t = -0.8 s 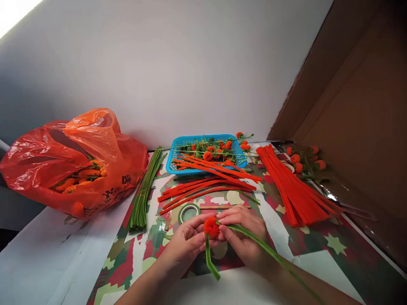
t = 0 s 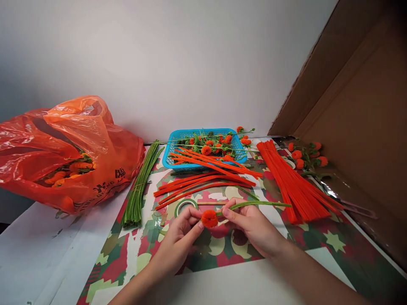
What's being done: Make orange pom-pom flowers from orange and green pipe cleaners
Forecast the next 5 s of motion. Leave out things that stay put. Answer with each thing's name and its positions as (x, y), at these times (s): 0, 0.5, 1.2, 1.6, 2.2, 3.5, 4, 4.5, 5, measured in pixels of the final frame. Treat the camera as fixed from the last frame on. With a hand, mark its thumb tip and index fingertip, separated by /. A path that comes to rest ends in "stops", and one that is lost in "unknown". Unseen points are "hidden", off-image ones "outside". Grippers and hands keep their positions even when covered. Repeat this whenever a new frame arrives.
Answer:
orange pom-pom flower with green pipe cleaner stem: (210, 219) (209, 230) (217, 266) (206, 235) (207, 235) (202, 222) (206, 225) (209, 231) (209, 227)
left hand: (208, 221)/(204, 224) (203, 229)/(201, 239) (211, 258)/(213, 271) (198, 216)/(200, 225) (219, 243)/(225, 224) (199, 221)/(211, 218) (208, 229)/(218, 215) (213, 238)/(222, 222) (213, 232)/(218, 220)
right hand: (222, 208)/(225, 214) (220, 214)/(223, 220) (217, 246)/(217, 235) (221, 245)/(221, 250) (218, 241)/(213, 244) (206, 247)/(205, 229) (216, 230)/(212, 237) (216, 231)/(220, 245) (218, 229)/(218, 243)

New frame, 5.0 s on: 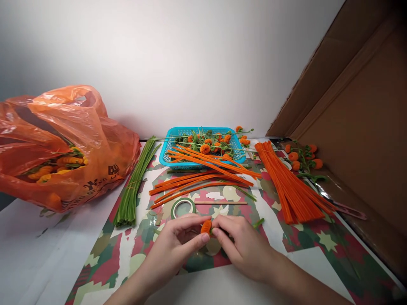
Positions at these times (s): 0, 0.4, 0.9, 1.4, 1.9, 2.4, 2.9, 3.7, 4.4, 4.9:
orange pom-pom flower with green pipe cleaner stem: (207, 227) (208, 234) (211, 244) (208, 244) (205, 243) (205, 241) (202, 232) (202, 236) (206, 235) (202, 238)
left hand: (211, 233)/(216, 220) (208, 264)/(224, 246) (213, 252)/(215, 234) (219, 261)/(208, 225) (208, 248)/(210, 233) (211, 249)/(212, 236) (207, 238)/(207, 229) (206, 225)/(204, 237) (208, 229)/(208, 241) (207, 230)/(206, 237)
right hand: (216, 229)/(216, 243) (212, 239)/(220, 250) (209, 237)/(205, 247) (207, 236)/(206, 246) (207, 237)/(206, 248) (208, 233)/(210, 245) (214, 232)/(211, 251) (208, 234)/(207, 236) (204, 240)/(205, 237) (207, 240)/(202, 247)

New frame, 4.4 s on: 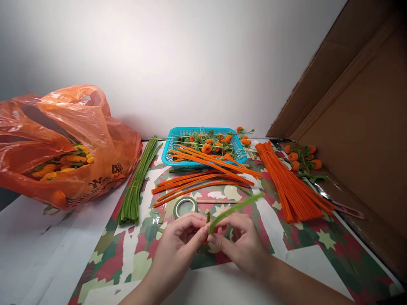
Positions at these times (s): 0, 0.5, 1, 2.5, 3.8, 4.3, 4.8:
orange pom-pom flower with green pipe cleaner stem: (209, 232) (205, 235) (211, 226) (205, 219) (210, 226) (207, 232) (206, 213)
left hand: (211, 226)/(211, 238) (210, 227)/(209, 234) (208, 223)/(211, 222) (209, 220)/(205, 223) (202, 241)/(214, 238) (206, 219)/(210, 228) (206, 222)/(209, 211)
right hand: (207, 237)/(208, 234) (210, 237)/(206, 243) (220, 227)/(214, 231) (217, 222)/(210, 227) (208, 229)/(210, 237) (219, 211)/(212, 206) (219, 216)/(215, 217)

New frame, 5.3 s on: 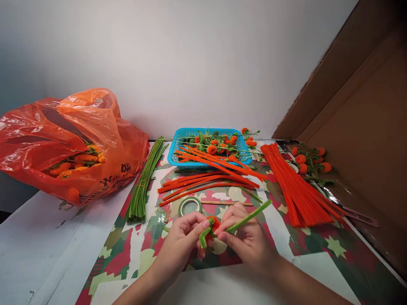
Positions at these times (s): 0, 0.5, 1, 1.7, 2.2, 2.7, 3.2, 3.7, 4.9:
orange pom-pom flower with green pipe cleaner stem: (212, 225) (211, 227) (213, 230) (215, 230) (213, 221) (214, 219) (211, 219) (211, 217) (207, 226)
left hand: (213, 219)/(208, 234) (216, 217)/(211, 231) (218, 219)/(212, 234) (217, 217)/(209, 235) (219, 229)/(212, 229) (208, 219)/(205, 218) (210, 222)/(208, 228) (204, 220)/(205, 226) (211, 213)/(207, 221)
right hand: (218, 232)/(215, 238) (219, 230)/(215, 224) (216, 230)/(219, 224) (224, 244)/(211, 241) (227, 232)/(211, 233) (222, 229)/(215, 230) (218, 227)/(214, 231) (216, 225)/(215, 230) (216, 224)/(216, 224)

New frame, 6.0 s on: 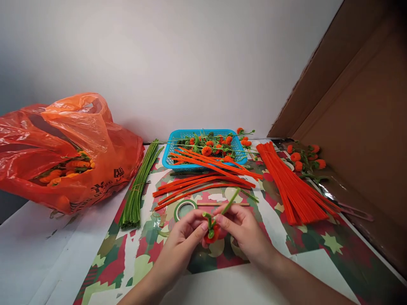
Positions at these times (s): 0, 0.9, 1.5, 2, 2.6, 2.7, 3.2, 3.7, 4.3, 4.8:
orange pom-pom flower with green pipe cleaner stem: (211, 231) (209, 225) (210, 227) (209, 223) (207, 223) (208, 223) (203, 218) (207, 224) (205, 223) (213, 224)
left hand: (211, 221)/(211, 221) (205, 225)/(207, 231) (208, 225)/(209, 229) (209, 230)/(208, 230) (201, 230)/(206, 235) (200, 231)/(206, 235) (202, 215)/(201, 214) (198, 232)/(207, 234) (211, 226)/(211, 217) (207, 233)/(214, 234)
right hand: (217, 211)/(215, 214) (213, 233)/(211, 230) (212, 232)/(213, 231) (219, 230)/(206, 231) (209, 228)/(218, 229) (210, 228)/(217, 229) (214, 226)/(206, 224) (204, 230)/(205, 235) (215, 221)/(211, 223) (217, 222)/(217, 232)

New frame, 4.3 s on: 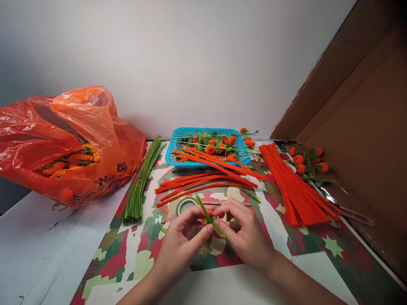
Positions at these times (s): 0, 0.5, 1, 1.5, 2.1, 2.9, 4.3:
orange pom-pom flower with green pipe cleaner stem: (208, 221) (215, 223) (214, 226) (211, 222) (216, 226) (213, 229) (210, 223)
left hand: (214, 224)/(214, 215) (209, 230)/(217, 232) (218, 226)/(212, 221) (211, 218)/(207, 220) (219, 231)/(212, 231) (214, 233)/(218, 221) (210, 223)/(207, 235)
right hand: (218, 219)/(214, 221) (219, 220)/(218, 230) (215, 216)/(213, 220) (218, 226)/(216, 227) (217, 216)/(220, 221) (216, 228)/(219, 221) (221, 243)/(218, 248)

